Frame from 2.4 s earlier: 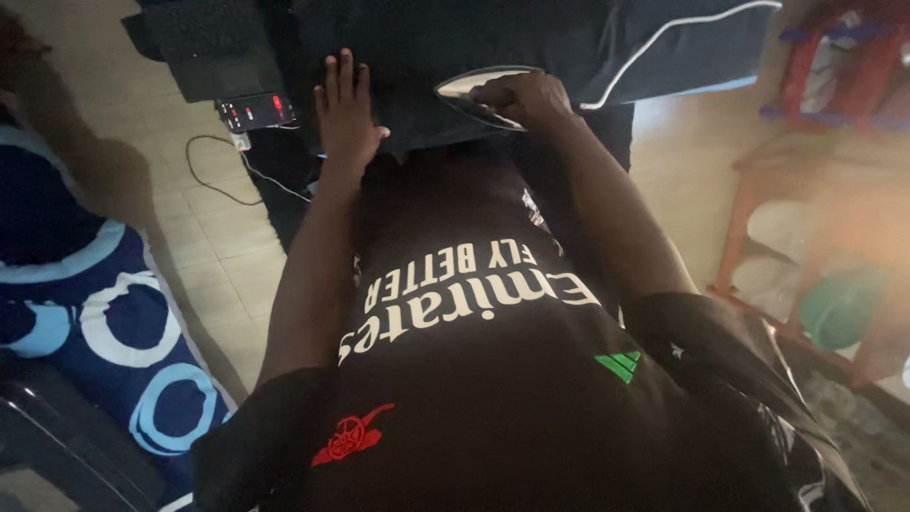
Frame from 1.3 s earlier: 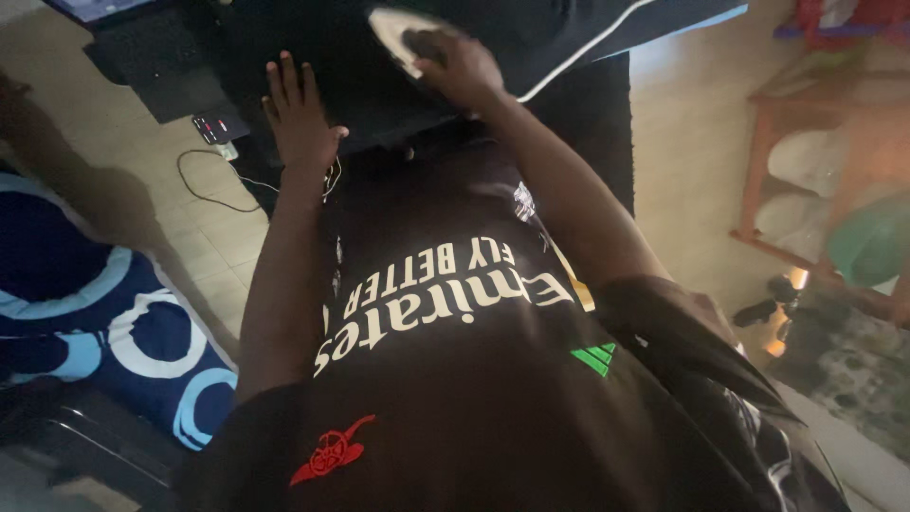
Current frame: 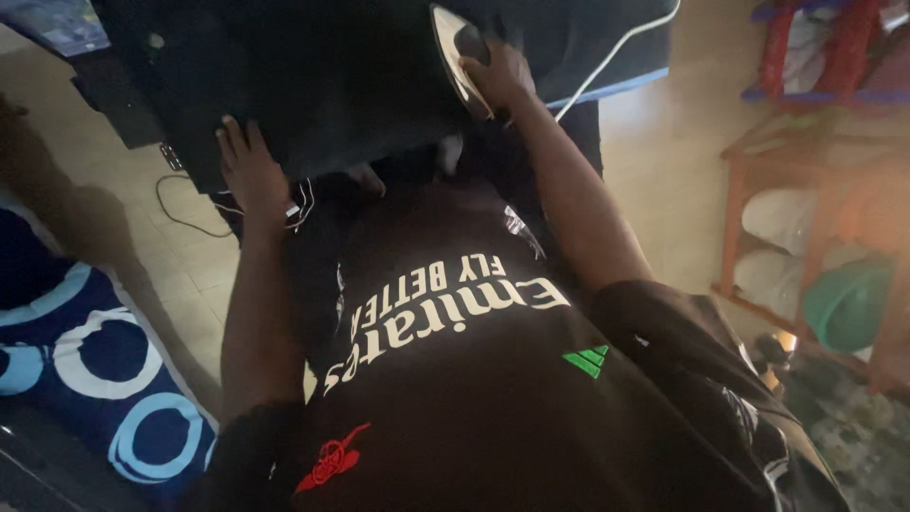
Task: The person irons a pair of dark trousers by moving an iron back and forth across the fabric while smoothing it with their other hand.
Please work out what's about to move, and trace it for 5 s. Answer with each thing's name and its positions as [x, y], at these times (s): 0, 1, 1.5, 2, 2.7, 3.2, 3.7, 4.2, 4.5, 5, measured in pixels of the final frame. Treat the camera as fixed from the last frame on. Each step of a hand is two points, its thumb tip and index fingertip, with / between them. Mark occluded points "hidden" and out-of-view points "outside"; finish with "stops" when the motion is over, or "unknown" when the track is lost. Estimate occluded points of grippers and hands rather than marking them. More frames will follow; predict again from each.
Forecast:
corded clothes iron: [464, 61] [482, 68] [500, 60] [509, 67] [452, 49] [436, 68] [443, 74] [496, 62] [514, 59] [536, 66]
left hand: [278, 161]/[247, 119] [319, 166]/[274, 153] [277, 162]/[243, 153] [271, 168]/[235, 157] [328, 159]/[292, 121] [331, 168]/[287, 120] [334, 172]/[284, 115] [334, 173]/[279, 107] [331, 163]/[277, 110] [325, 144]/[284, 112]
right hand: [463, 63]/[482, 45] [489, 70]/[504, 50] [505, 69]/[522, 57] [511, 76]/[527, 54] [456, 54]/[471, 33] [444, 87]/[456, 66] [452, 83]/[460, 67] [503, 69]/[511, 48] [521, 63]/[529, 49] [543, 72]/[550, 34]

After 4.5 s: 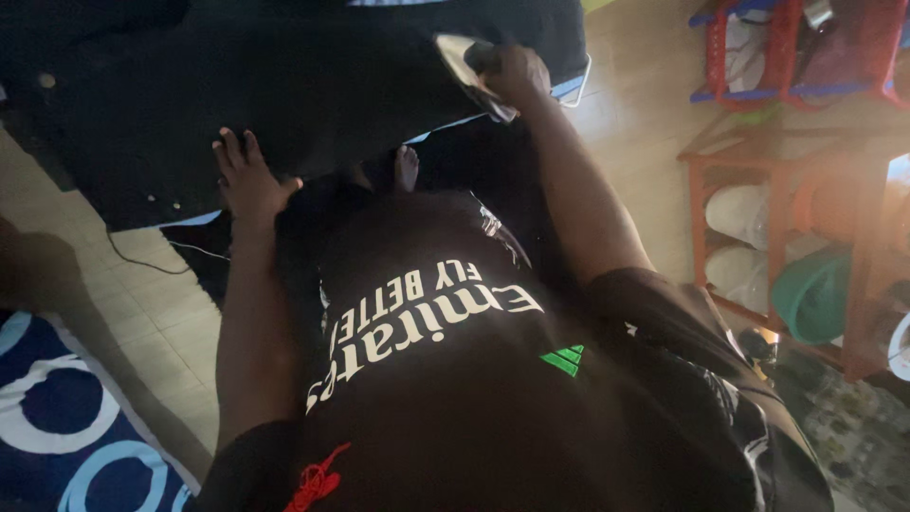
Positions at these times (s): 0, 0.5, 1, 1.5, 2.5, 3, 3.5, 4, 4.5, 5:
corded clothes iron: [478, 74] [499, 79] [442, 99] [514, 73] [541, 29] [519, 26] [535, 52] [526, 43] [503, 43] [448, 53]
dark trousers: [284, 71] [284, 71] [284, 71] [284, 71] [284, 71] [318, 91] [325, 106] [343, 96] [367, 93] [350, 98]
left hand: [301, 183]/[242, 134] [294, 165]/[249, 135] [401, 144]/[380, 84] [406, 138]/[395, 66] [385, 142]/[346, 115] [340, 144]/[349, 152] [335, 153]/[351, 159] [335, 158]/[342, 160] [339, 166]/[344, 163] [342, 168]/[350, 162]
right hand: [484, 77]/[491, 63] [507, 84]/[510, 49] [440, 111]/[446, 89] [518, 81]/[534, 72] [550, 33]/[553, 15] [518, 26]/[512, 7] [538, 52]/[528, 43] [535, 48]/[549, 26] [512, 45]/[518, 21] [456, 61]/[461, 29]

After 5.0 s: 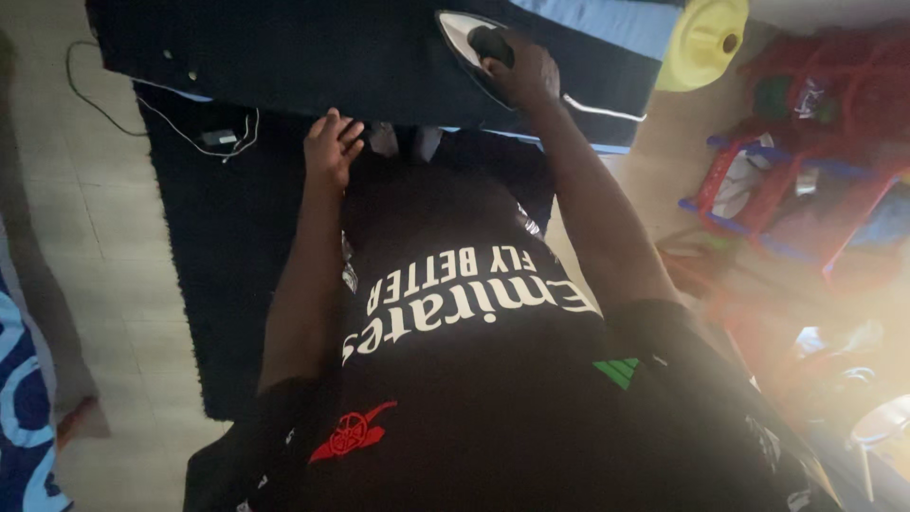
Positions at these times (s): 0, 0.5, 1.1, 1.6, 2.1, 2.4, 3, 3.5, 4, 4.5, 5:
corded clothes iron: [482, 54] [484, 88] [507, 75] [500, 75] [463, 33] [445, 73] [425, 79] [409, 89] [382, 89] [370, 84] [442, 68]
dark trousers: [370, 50] [367, 33] [361, 44] [366, 42] [381, 43] [409, 30] [459, 29] [480, 44] [495, 51] [499, 47] [483, 30]
left hand: [330, 114]/[340, 112] [336, 108]/[337, 108] [328, 109]/[335, 112] [331, 96]/[338, 104] [331, 101]/[339, 108] [338, 107]/[342, 110] [340, 109]/[343, 110] [349, 103]/[354, 105] [330, 98]/[331, 98] [341, 94]/[344, 96] [326, 103]/[328, 111]
right hand: [487, 66]/[502, 38] [487, 105]/[483, 71] [512, 89]/[520, 52] [512, 91]/[519, 58] [464, 41]/outside [454, 86]/[452, 46] [432, 92]/[431, 52] [414, 103]/[410, 64] [392, 104]/[384, 66] [384, 100]/[378, 68] [448, 83]/[458, 46]

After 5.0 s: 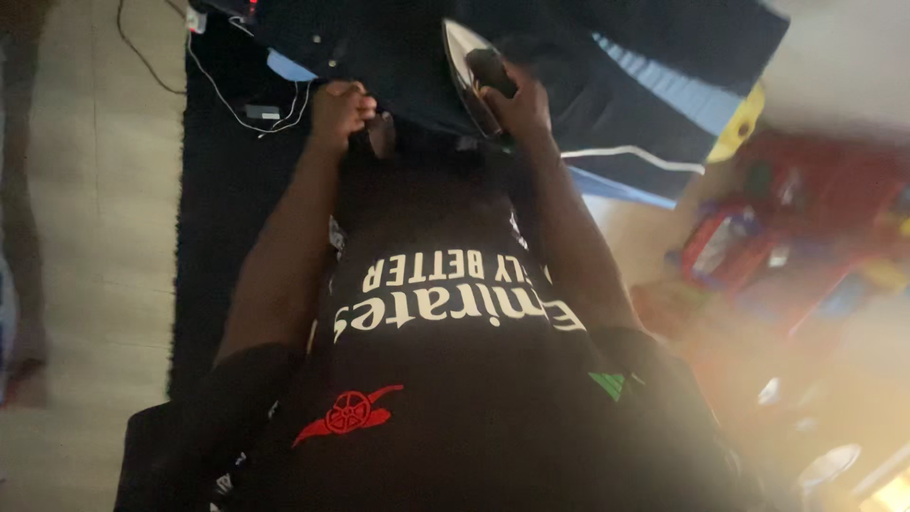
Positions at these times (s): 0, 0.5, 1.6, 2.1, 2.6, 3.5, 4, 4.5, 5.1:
corded clothes iron: [481, 77] [580, 132] [637, 180] [597, 156] stops
dark trousers: [526, 50] [509, 59] [491, 48] [473, 44] [458, 36] [459, 30] [459, 41] [431, 28] [463, 25]
left hand: [359, 89]/[359, 97] [332, 71]/[333, 68] [442, 6]/outside [410, 49]/[416, 17] outside outside outside outside [402, 27]/[399, 47]
right hand: [485, 92]/[501, 59] [566, 140]/[582, 125] [599, 184]/[607, 183] [500, 152]/[505, 149] [408, 16]/[431, 1] [426, 51]/[430, 51] [438, 78]/[437, 75] [546, 218]/[542, 214] [699, 105]/[690, 103]

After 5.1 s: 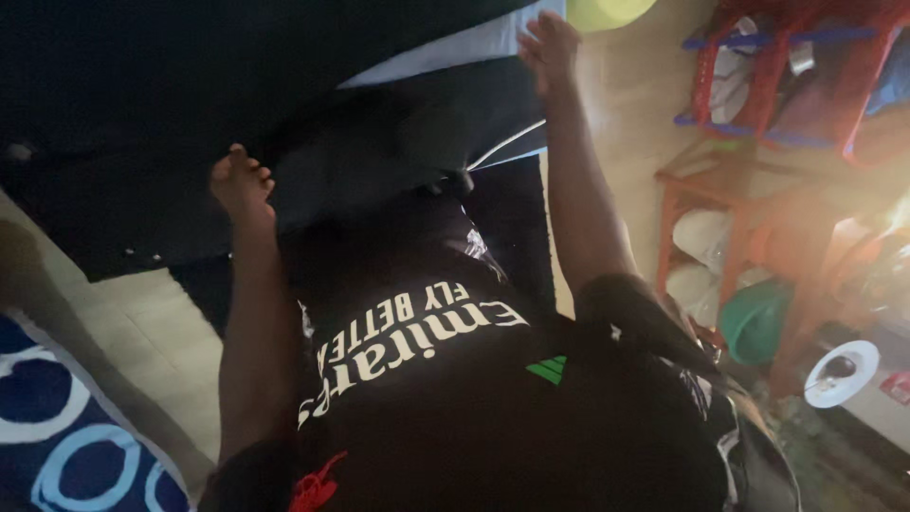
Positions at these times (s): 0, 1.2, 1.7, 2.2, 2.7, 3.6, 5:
corded clothes iron: [438, 145] [438, 145] [438, 145] [396, 145] [287, 85] [198, 66] [128, 83]
dark trousers: [284, 100] [309, 104] [305, 112] [279, 108] [242, 102] [295, 99] [295, 96]
left hand: [233, 142]/[248, 154] [229, 157]/[235, 155] [226, 169]/[234, 171] [204, 153]/[188, 165] [181, 172]/[185, 164] [82, 164]/[70, 165] [80, 127]/[82, 146]
right hand: [548, 7]/[542, 9] outside [560, 40]/[524, 59] [411, 195]/[412, 151] [301, 119]/[311, 111] [215, 101]/[204, 57] [141, 100]/[117, 62]

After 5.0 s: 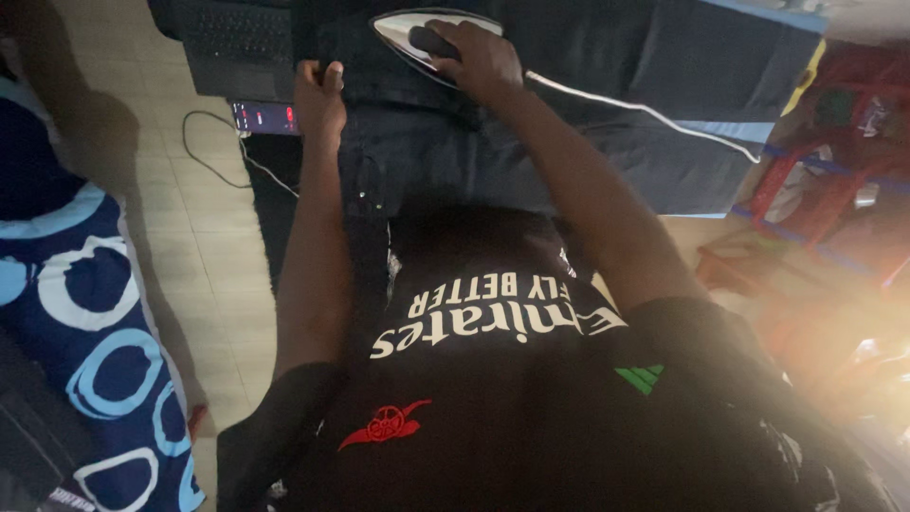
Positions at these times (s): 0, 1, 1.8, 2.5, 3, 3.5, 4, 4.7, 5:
corded clothes iron: [434, 46] [453, 15] [452, 54] [448, 42] [447, 37] [445, 48] [441, 53] [424, 39] [423, 42]
dark trousers: [533, 100] [541, 103] [535, 104] [511, 102] [518, 95] [516, 91] [531, 95] stops
left hand: [341, 62]/[326, 77] [346, 73]/[337, 74] [342, 73]/[336, 77] [349, 78]/[309, 59] [346, 61]/[331, 59] [355, 60]/[340, 59] [354, 72]/[348, 73] stops
right hand: [433, 64]/[432, 23] [464, 23]/outside [456, 69]/[454, 30] [451, 51]/[445, 14] [450, 51]/[446, 16] [445, 61]/[441, 25] [447, 66]/[444, 29] [437, 58]/[434, 24] [438, 61]/[433, 25]

